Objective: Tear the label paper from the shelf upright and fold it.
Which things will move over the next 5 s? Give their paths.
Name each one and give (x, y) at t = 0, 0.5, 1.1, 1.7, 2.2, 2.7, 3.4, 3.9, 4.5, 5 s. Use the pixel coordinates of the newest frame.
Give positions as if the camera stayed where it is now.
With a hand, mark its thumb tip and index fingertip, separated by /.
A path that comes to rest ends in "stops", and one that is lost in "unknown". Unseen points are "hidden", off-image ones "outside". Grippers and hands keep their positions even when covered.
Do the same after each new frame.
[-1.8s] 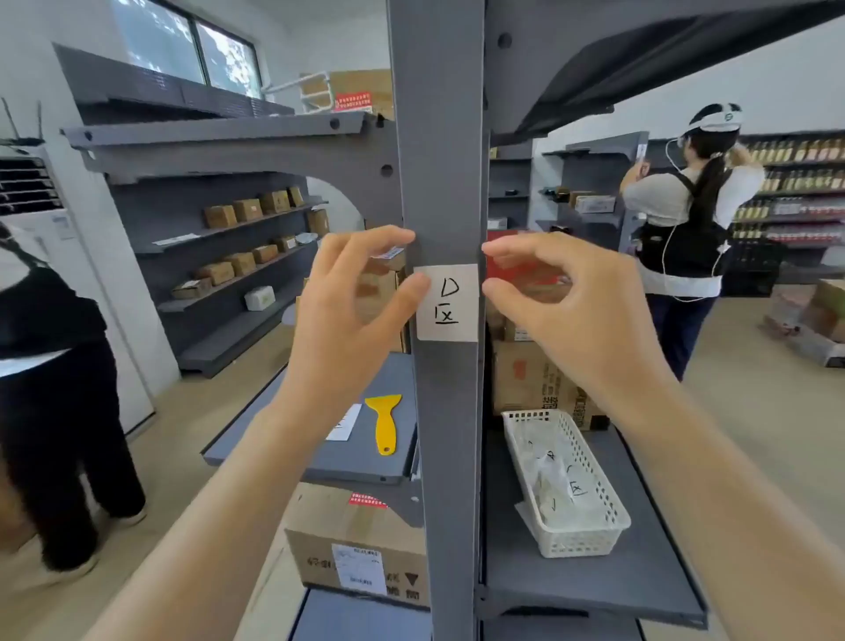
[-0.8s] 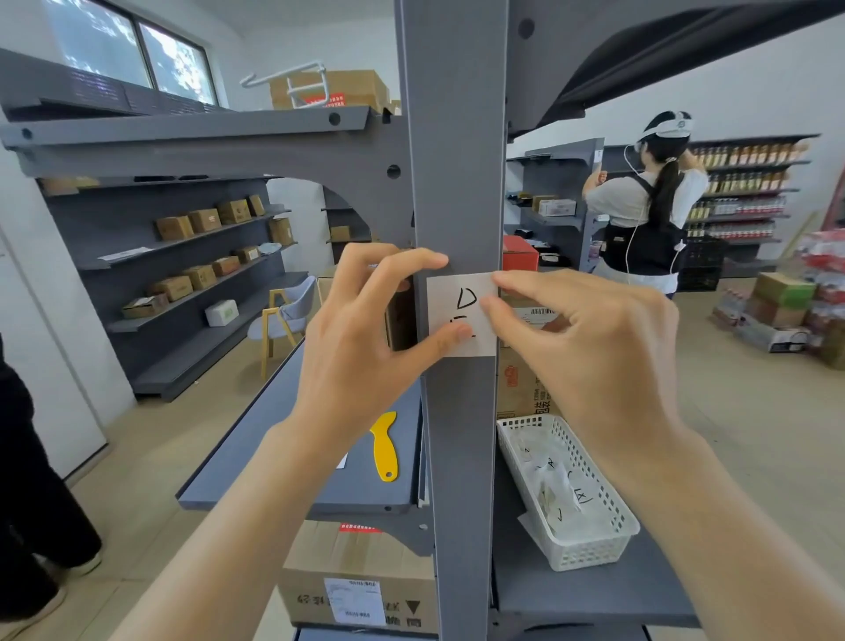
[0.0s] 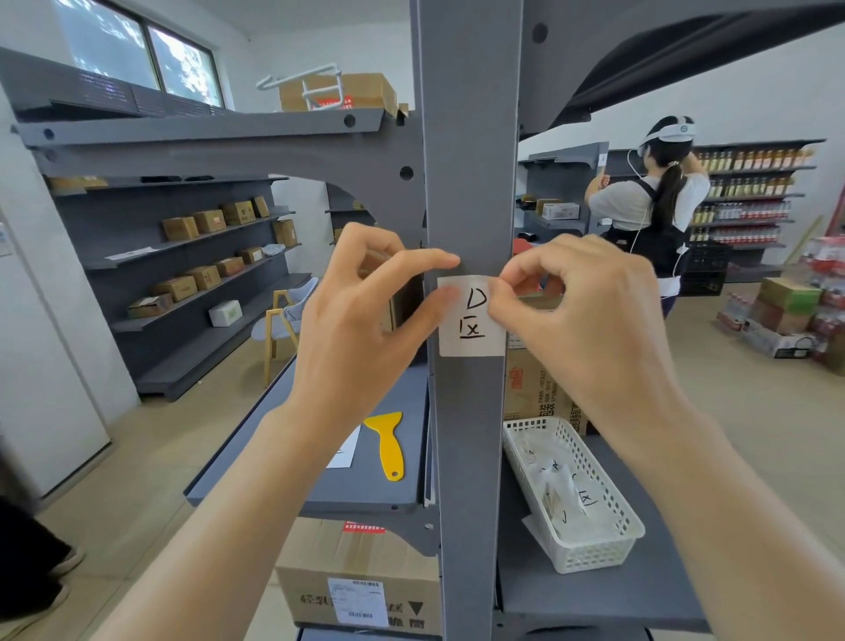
white label marked D区: (471, 316) (472, 329) (469, 332) (475, 316) (471, 305) (462, 298) (475, 307) (448, 276) (458, 297) (455, 282)
left hand: (445, 290)/(440, 255) (455, 299)/(446, 295) (448, 321)/(434, 276) (474, 360)/(422, 286) (462, 348)/(462, 285) (457, 342)/(439, 269) (459, 293)/(443, 298) (448, 289)/(424, 241) (434, 308)/(469, 282) (446, 280)/(441, 255)
right hand: (499, 284)/(501, 294) (472, 322)/(494, 268) (482, 318)/(479, 318) (481, 297)/(512, 292) (488, 291)/(482, 277) (474, 335)/(473, 280) (485, 291)/(479, 286) (470, 283)/(461, 262) (498, 290)/(470, 277) (480, 282)/(465, 262)

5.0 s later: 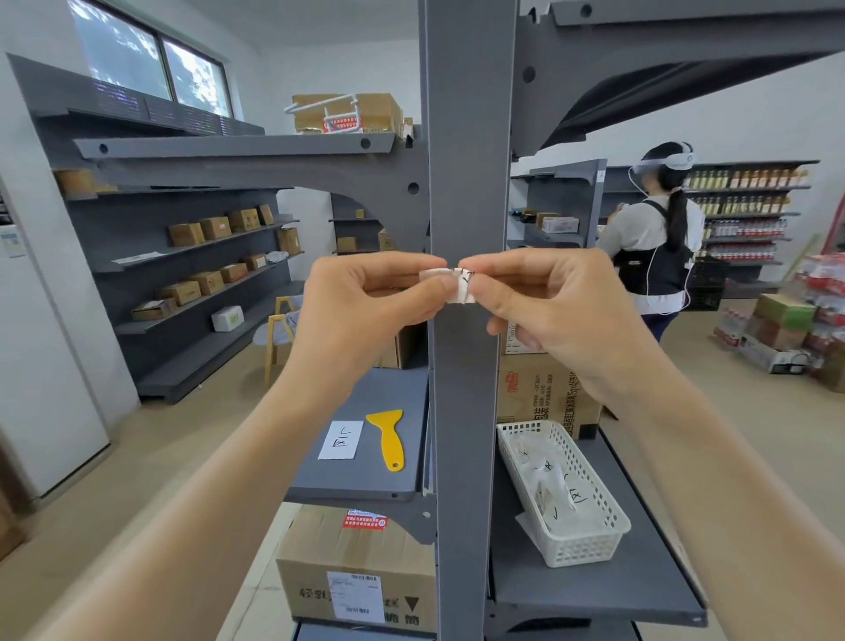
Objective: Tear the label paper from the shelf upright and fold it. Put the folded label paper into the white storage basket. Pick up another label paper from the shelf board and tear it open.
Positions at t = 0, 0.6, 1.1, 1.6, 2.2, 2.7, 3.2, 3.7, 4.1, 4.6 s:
white label marked D区: (454, 284) (538, 286) (672, 346) (600, 432) (573, 447) hidden hidden hidden hidden hidden
left hand: (446, 282)/(442, 260) (537, 281)/(543, 267) (671, 355)/(682, 356) (605, 432)/(606, 431) (566, 452)/(574, 441) (577, 442)/(578, 425) (600, 427)/(604, 394) (281, 374)/(282, 349) (296, 423)/(304, 398) (331, 440)/(337, 415)
right hand: (476, 284)/(463, 266) (538, 285)/(522, 267) (668, 349)/(664, 343) (602, 431)/(595, 428) (592, 447)/(577, 446) (604, 449)/(590, 431) (614, 390)/(611, 356) (347, 366)/(337, 337) (337, 421)/(343, 396) (332, 434)/(344, 424)

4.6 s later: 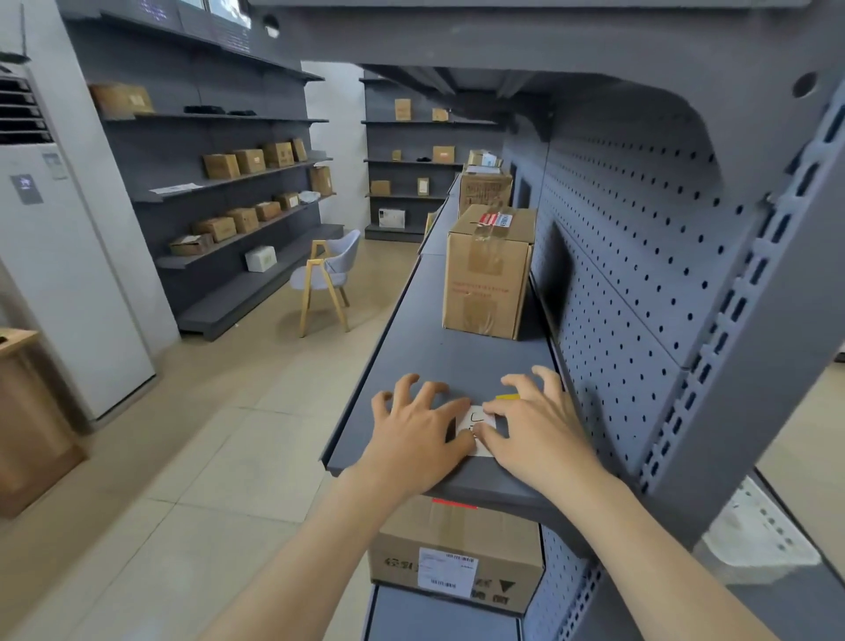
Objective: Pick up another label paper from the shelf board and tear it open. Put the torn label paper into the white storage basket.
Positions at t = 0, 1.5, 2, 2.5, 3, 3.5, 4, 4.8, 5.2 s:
white label marked C区: (475, 430) (529, 407) (543, 410) (529, 407) (525, 403) (565, 418) (575, 343) outside outside
translucent white backing paper: hidden hidden hidden hidden hidden hidden (665, 336) outside outside
left hand: (473, 426)/(468, 394) (575, 348)/(582, 322) (599, 353)/(592, 307) (586, 358)/(572, 304) (577, 354)/(572, 302) (607, 337)/(602, 356) (518, 309)/(547, 328) (836, 367)/outside outside
right hand: (475, 419)/(477, 406) (592, 361)/(568, 380) (605, 366)/(582, 383) (602, 365)/(581, 384) (592, 367)/(579, 387) (587, 344)/(573, 358) (696, 346)/(693, 366) outside outside

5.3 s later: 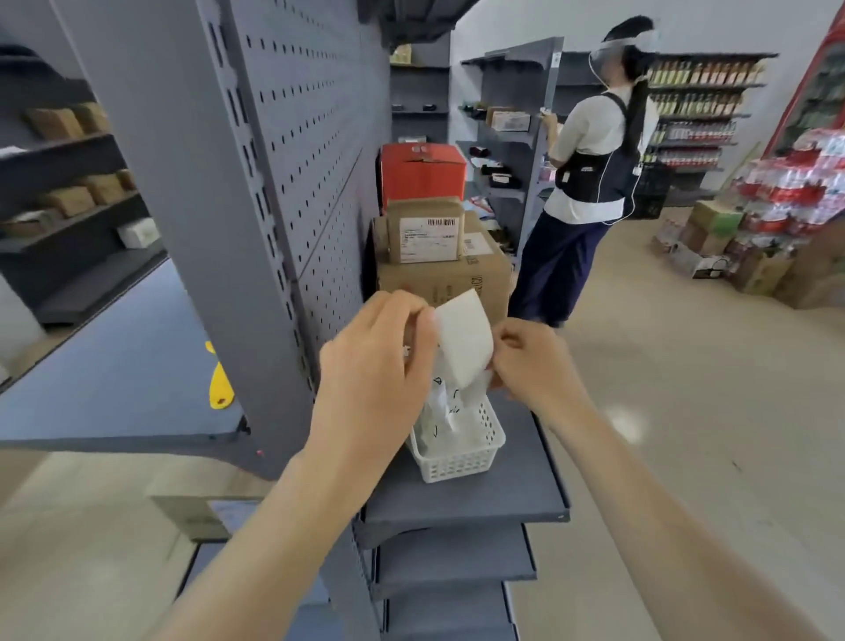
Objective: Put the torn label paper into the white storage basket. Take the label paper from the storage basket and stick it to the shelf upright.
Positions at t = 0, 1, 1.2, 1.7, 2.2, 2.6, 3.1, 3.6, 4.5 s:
white label marked C区: (462, 337) (425, 235) (381, 230) (225, 213) (185, 249) (203, 250) (201, 246) (214, 243) (217, 241)
translucent white backing paper: (475, 386) (449, 429) stops
left hand: (421, 305)/(424, 318) (380, 202)/(369, 238) (355, 167)/(357, 215) (147, 120)/(171, 173) (119, 170)/(149, 215) (149, 180)/(160, 231) (163, 165)/(126, 170) (211, 271)/(162, 219) (195, 241)/(159, 218)
right hand: (495, 339)/(485, 359) (404, 267)/(411, 234) (384, 214)/(383, 207) (260, 159)/(266, 177) (196, 176)/(216, 217) (204, 171)/(236, 222) (165, 164)/(266, 207) (191, 240)/(286, 265) (219, 236)/(281, 240)

